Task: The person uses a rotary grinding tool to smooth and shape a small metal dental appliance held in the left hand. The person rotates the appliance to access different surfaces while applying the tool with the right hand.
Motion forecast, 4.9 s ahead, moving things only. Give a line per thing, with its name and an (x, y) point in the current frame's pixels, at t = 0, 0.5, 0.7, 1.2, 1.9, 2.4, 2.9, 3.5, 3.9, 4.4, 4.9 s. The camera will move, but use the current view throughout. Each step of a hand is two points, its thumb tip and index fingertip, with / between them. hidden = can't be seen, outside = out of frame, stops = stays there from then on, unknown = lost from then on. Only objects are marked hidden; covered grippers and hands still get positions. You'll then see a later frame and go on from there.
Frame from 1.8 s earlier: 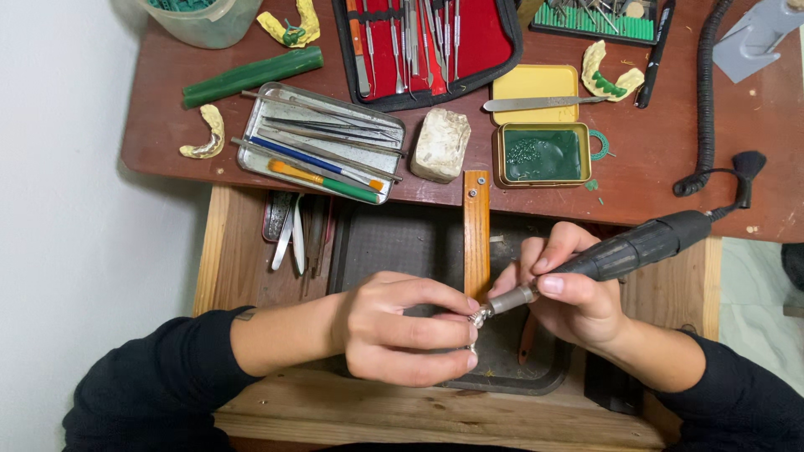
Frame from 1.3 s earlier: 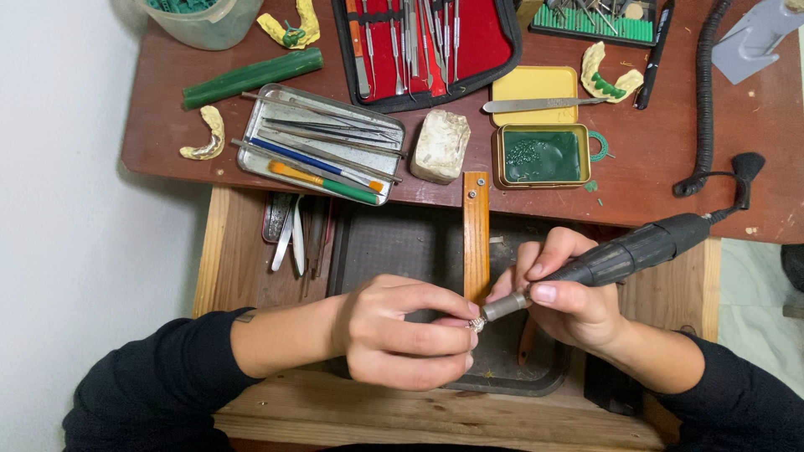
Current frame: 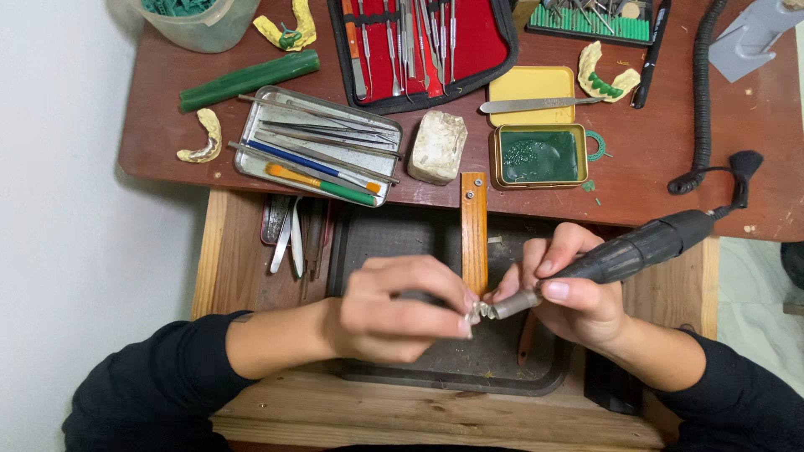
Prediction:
black rotary grinding tool: (617, 257) (616, 258) (616, 260) (610, 262) (608, 261) (619, 254) (615, 250) (613, 251) (616, 252) (610, 249) (602, 247)
silver metal dental appliance: (480, 311) (478, 303) (480, 303) (478, 306) (478, 305) (466, 281) (479, 276) (481, 279) (481, 282) (483, 288) (478, 298)
left hand: (457, 316)/(469, 336) (470, 295)/(473, 270) (471, 293)/(473, 277) (473, 295)/(478, 281) (473, 295)/(476, 282) (460, 261)/(476, 247) (480, 315)/(485, 231) (478, 321)/(481, 251) (479, 322)/(483, 255) (480, 325)/(489, 259) (477, 336)/(494, 271)
right hand: (552, 295)/(546, 278) (551, 295)/(547, 275) (545, 297)/(546, 277) (534, 307)/(537, 283) (533, 305)/(536, 284) (545, 293)/(546, 273) (541, 284)/(543, 266) (534, 283)/(536, 268) (531, 287)/(537, 272) (526, 290)/(531, 273) (516, 294)/(521, 277)

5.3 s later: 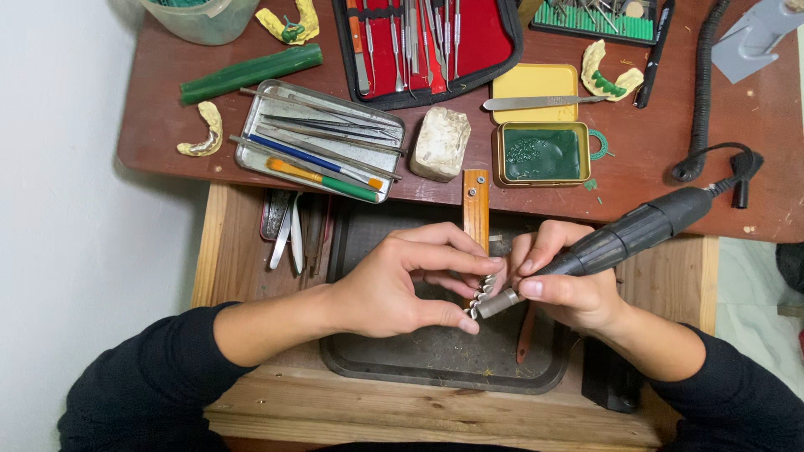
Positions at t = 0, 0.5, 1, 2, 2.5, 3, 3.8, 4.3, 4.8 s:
black rotary grinding tool: (607, 246) (610, 246) (609, 247) (610, 248) (615, 251) (615, 252) (622, 251) (617, 252) (614, 253)
left hand: (478, 330)/(495, 266) (479, 333)/(490, 266) (480, 335)/(490, 267) (485, 320)/(485, 277) (483, 327)/(479, 268) (485, 328)/(479, 267) (484, 326)/(478, 269) (483, 324)/(477, 263) (485, 332)/(483, 270)
right hand: (520, 291)/(527, 274) (527, 288)/(532, 273) (525, 289)/(532, 272) (532, 289)/(534, 272) (546, 288)/(544, 271) (538, 291)/(540, 274) (553, 286)/(551, 271) (542, 287)/(542, 273) (530, 290)/(535, 276)

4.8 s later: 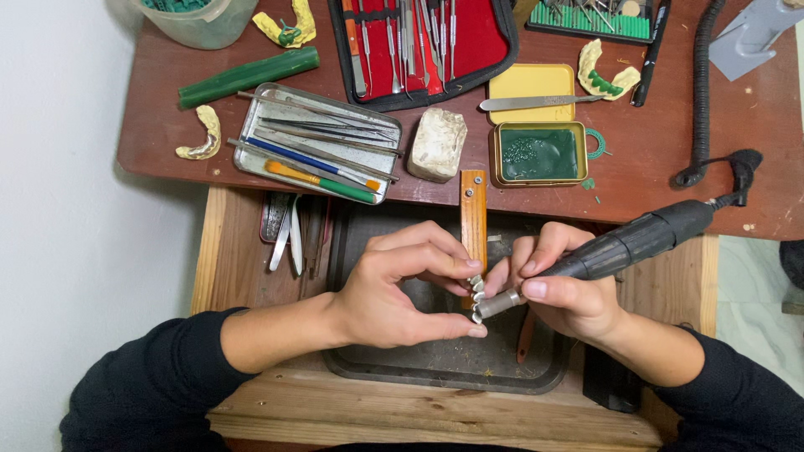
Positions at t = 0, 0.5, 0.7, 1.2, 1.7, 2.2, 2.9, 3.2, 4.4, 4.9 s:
black rotary grinding tool: (611, 252) (611, 247) (612, 247) (611, 251) (606, 254) (606, 254) (611, 253) (618, 255) (596, 263) (593, 264)
left hand: (482, 332)/(479, 271) (482, 330)/(486, 274) (483, 331)/(486, 275) (473, 335)/(487, 266) (478, 340)/(493, 273) (478, 338)/(488, 273) (481, 338)/(486, 276) (484, 322)/(480, 291) (478, 309)/(482, 314) (477, 307)/(484, 317)
right hand: (527, 290)/(532, 276) (525, 294)/(532, 278) (525, 293)/(530, 278) (535, 290)/(534, 275) (523, 298)/(528, 280) (521, 296)/(526, 281) (527, 292)/(532, 277) (543, 292)/(541, 277) (533, 288)/(526, 275) (523, 287)/(523, 275)

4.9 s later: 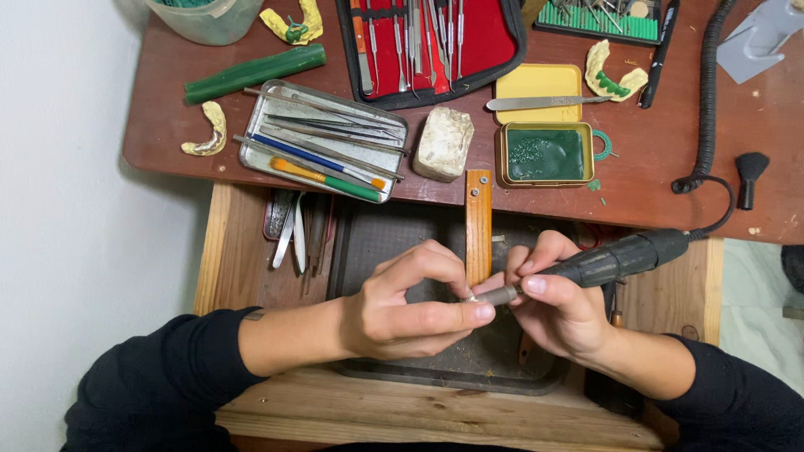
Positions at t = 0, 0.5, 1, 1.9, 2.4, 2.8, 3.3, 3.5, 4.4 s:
black rotary grinding tool: (599, 265) (601, 266) (606, 264) (603, 269) (609, 266) (608, 267) (608, 267) (617, 265) (627, 265)
silver metal dental appliance: (472, 298) (471, 299) (471, 297) (469, 296) (468, 293) (471, 297) (470, 296) (480, 291) (488, 284)
left hand: (482, 306)/(490, 316) (484, 308)/(490, 317) (486, 299)/(492, 313) (485, 306)/(492, 311) (481, 304)/(490, 309) (485, 302)/(491, 313) (482, 305)/(492, 312) (487, 307)/(490, 302) (484, 320)/(483, 250)
right hand: (529, 287)/(529, 275) (527, 289)/(529, 275) (539, 281)/(537, 270) (529, 284)/(531, 273) (536, 286)/(539, 277) (533, 283)/(535, 272) (530, 288)/(534, 280) (552, 284)/(548, 273) (554, 290)/(555, 275)

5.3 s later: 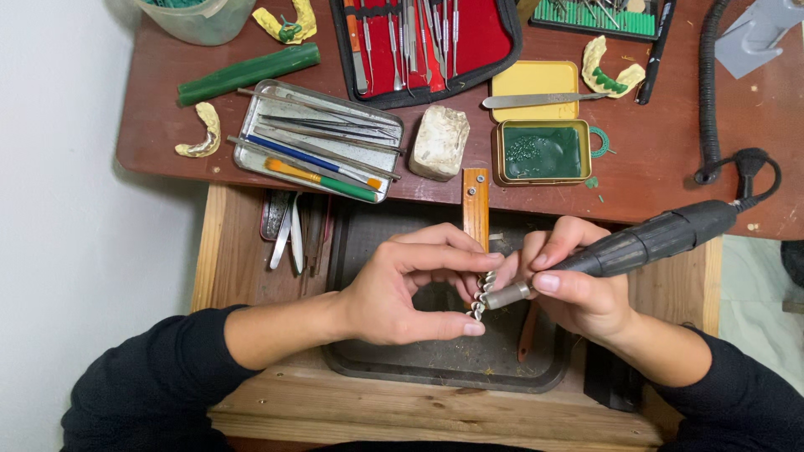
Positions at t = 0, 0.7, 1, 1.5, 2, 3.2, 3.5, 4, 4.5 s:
right hand: (540, 285)/(541, 268) (532, 289)/(537, 272) (532, 288)/(535, 274) (525, 293)/(530, 277) (536, 281)/(541, 269) (534, 283)/(538, 269) (535, 281)/(541, 268) (532, 282)/(538, 269) (540, 279)/(539, 267)

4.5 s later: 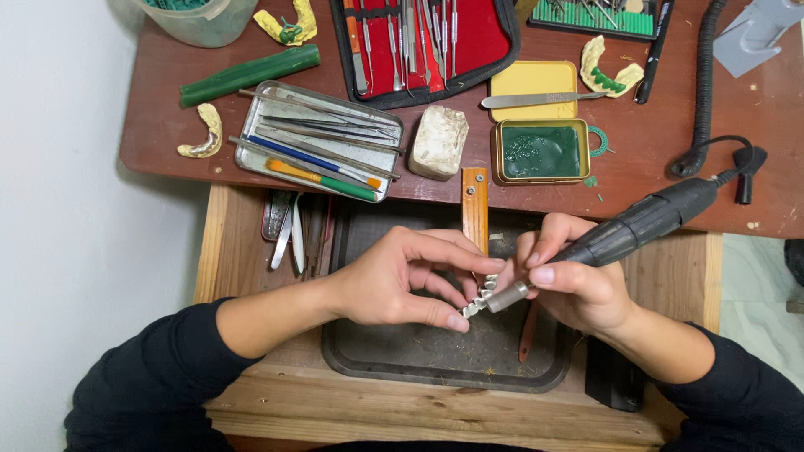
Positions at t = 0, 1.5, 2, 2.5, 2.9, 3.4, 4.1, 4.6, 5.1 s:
black rotary grinding tool: (613, 239) (617, 241) (615, 242) (612, 245) (619, 239) (614, 243) (615, 242) (608, 252) (604, 259)
left hand: (468, 331)/(496, 266) (481, 329)/(480, 265) (484, 328)/(483, 264) (482, 331)/(481, 268) (480, 334)/(481, 267) (484, 333)/(483, 269) (489, 329)/(486, 275) (488, 309)/(482, 279) (482, 299)/(478, 291)

